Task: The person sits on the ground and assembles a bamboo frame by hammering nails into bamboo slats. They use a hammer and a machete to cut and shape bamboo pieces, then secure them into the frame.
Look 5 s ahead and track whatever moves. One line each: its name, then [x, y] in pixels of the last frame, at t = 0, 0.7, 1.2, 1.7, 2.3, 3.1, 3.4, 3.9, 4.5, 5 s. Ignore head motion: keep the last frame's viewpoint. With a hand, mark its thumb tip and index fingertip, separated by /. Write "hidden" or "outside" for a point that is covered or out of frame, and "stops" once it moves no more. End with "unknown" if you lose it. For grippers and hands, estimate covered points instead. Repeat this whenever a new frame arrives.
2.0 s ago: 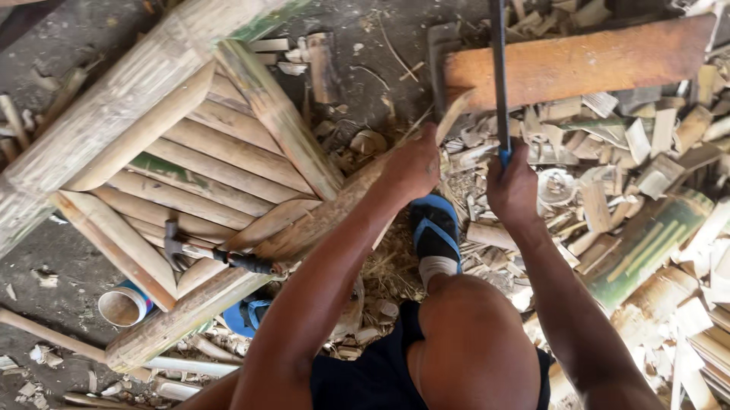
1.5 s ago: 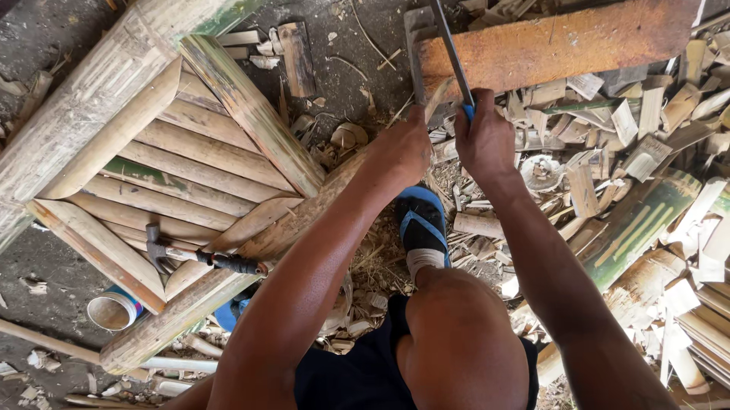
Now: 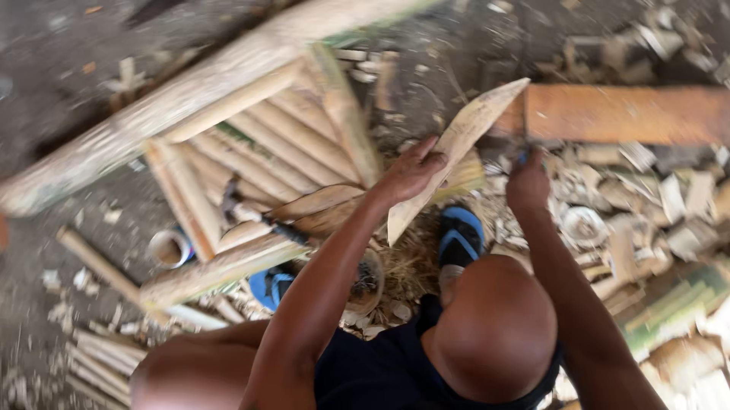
machete with blue handle: [525, 123] hidden hidden hidden [586, 194] stops
tapered bamboo slat: [452, 148] [193, 171] [292, 137] [316, 137] [308, 131] [318, 130] [333, 128] [321, 106] [310, 103] [325, 117]
claw hammer: [257, 216] [257, 216] [262, 223] [278, 208] [268, 204] [273, 206] [283, 198] [262, 189] [262, 191] [283, 187]
left hand: [447, 153]/[435, 130] [235, 149]/[221, 142] [263, 193]/[260, 180] [319, 197]/[317, 189] [316, 207]/[314, 198] [313, 201]/[311, 192] [323, 194]/[321, 186] [314, 206]/[311, 196] [329, 204]/[328, 196] [329, 203]/[326, 195]
right hand: [513, 162]/[536, 151] [269, 192]/[245, 148] [338, 163]/[350, 136] [354, 157]/[364, 133] [347, 155]/[349, 132] [371, 167]/[379, 147] [377, 158]/[382, 143] [379, 152]/[374, 122] [359, 155]/[370, 129] [376, 160]/[387, 142]

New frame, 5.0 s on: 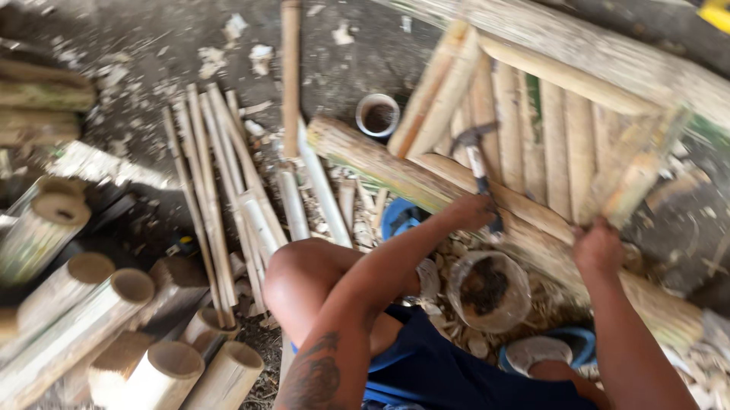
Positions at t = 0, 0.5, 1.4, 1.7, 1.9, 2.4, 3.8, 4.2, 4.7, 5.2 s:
tapered bamboo slat: [616, 169] [622, 186] stops
claw hammer: [481, 173] [488, 185] [534, 216] [577, 215] [621, 247] [604, 252] [566, 256] [554, 253] [552, 255] [603, 225]
left hand: [492, 217]/[491, 207] [496, 231]/[492, 225] [489, 312]/[491, 311] [512, 286]/[521, 284] [535, 241]/[540, 239] [496, 280]/[506, 274] [473, 298]/[474, 291] [474, 298]/[472, 295] [483, 303]/[475, 300] [553, 229]/[552, 230]
right hand: [571, 225]/[594, 221] [491, 219]/[500, 204] [529, 240]/[544, 239] [569, 237]/[587, 226] [607, 251]/[622, 242] [591, 258]/[593, 250] [555, 263]/[558, 252] [544, 261]/[548, 247] [543, 262]/[546, 250] [572, 238]/[573, 229]

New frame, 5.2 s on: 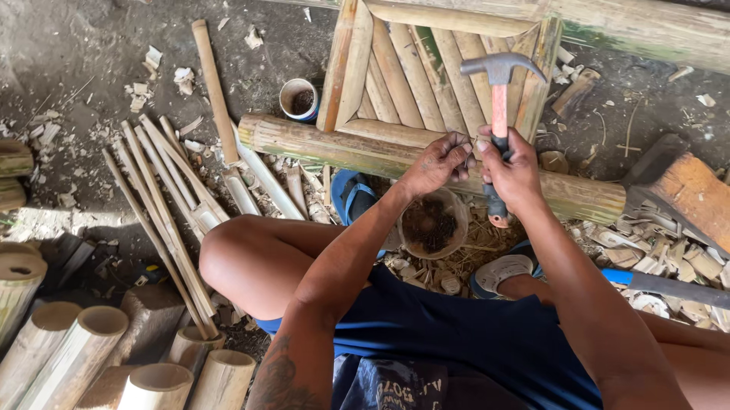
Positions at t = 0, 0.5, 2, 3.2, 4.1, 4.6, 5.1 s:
claw hammer: [500, 128] [487, 142] [430, 152] [554, 107] [563, 43] [542, 46] [583, 29]
left hand: [466, 146]/[469, 150] [447, 159]/[447, 159] [422, 145]/[417, 144] [515, 77]/[510, 69] [529, 49]/[525, 47] [531, 47]/[526, 48] [528, 73]/[514, 45]
right hand: [478, 148]/[479, 140] [473, 156]/[478, 162] [420, 159]/[431, 168] [544, 120]/[566, 83] [567, 76]/[566, 24] [550, 89]/[541, 30] [588, 68]/[590, 9]

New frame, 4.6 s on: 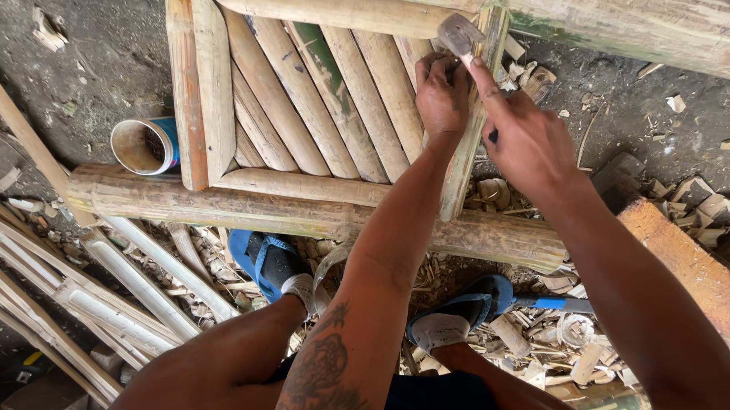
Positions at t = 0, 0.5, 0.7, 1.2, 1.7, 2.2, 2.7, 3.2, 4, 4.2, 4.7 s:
claw hammer: [482, 82] [538, 70] [554, 78] [503, 81] [514, 80] [515, 93] [494, 168] [464, 233] [480, 226] [497, 220] [490, 215]
left hand: [461, 63]/[454, 62] [460, 96]/[440, 61] [458, 118]/[447, 78] [463, 116]/[452, 76] [459, 119]/[447, 76] [459, 117]/[445, 79] [397, 200]/[396, 198] [385, 275]/[386, 269] [417, 189]/[418, 175] [439, 178]/[433, 170] [444, 173]/[436, 166]
right hand: [495, 135]/[483, 66] [544, 117]/[552, 49] [552, 119]/[569, 64] [514, 117]/[501, 53] [515, 128]/[515, 66] [511, 135]/[511, 75] [490, 183]/[506, 144] [468, 249]/[474, 213] [479, 239]/[490, 204] [494, 236]/[506, 203] [491, 237]/[491, 201]

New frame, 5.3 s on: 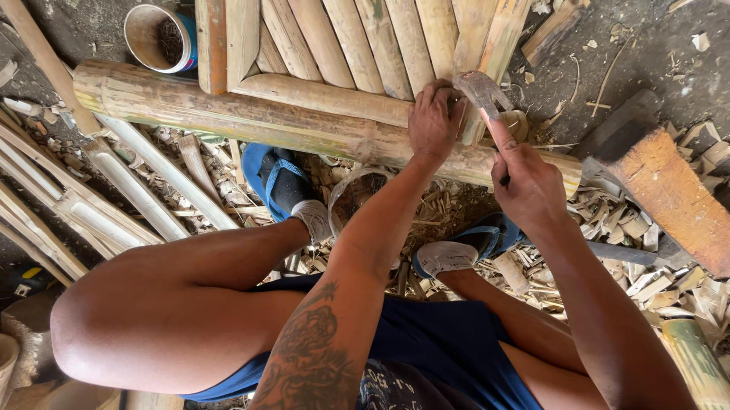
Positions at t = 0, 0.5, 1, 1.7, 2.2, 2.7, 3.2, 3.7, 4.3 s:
claw hammer: [500, 131] [489, 136] [515, 138] [482, 137] [480, 132] [498, 123] [500, 135] [487, 139] [486, 139]
left hand: [461, 102]/[454, 94] [461, 108]/[450, 91] [467, 100]/[457, 94] [460, 102]/[451, 82] [455, 108]/[446, 83] [459, 121]/[449, 76] [457, 135]/[449, 75] [452, 135]/[433, 68] [450, 136]/[428, 67]
right hand: [498, 160]/[497, 116] [495, 175]/[488, 121] [511, 162]/[515, 121] [493, 174]/[483, 121] [486, 174]/[474, 110] [501, 161]/[494, 94] [495, 161]/[493, 106] [497, 182]/[483, 120] [492, 181]/[487, 122]

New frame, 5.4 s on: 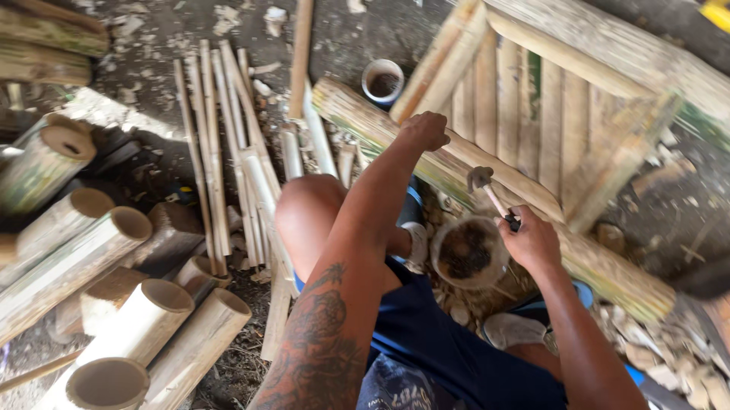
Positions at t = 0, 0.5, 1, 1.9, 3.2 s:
claw hammer: [500, 205] [454, 167] [545, 148] [623, 323] hidden
small blue and white cup: [383, 82] [399, 100] [452, 87] [471, 258] [479, 213]
bamboo frame with diagonal slats: [530, 114] [530, 114] [530, 114] [530, 114] [514, 104]
left hand: [446, 141]/[439, 130] [401, 123]/[400, 116] [447, 114]/[446, 114] [497, 253]/[498, 247] [543, 92]/[555, 67]
right hand: [500, 222]/[513, 215] [447, 170]/[458, 172] [532, 156]/[534, 159] [631, 349]/[632, 329] [572, 36]/[583, 48]

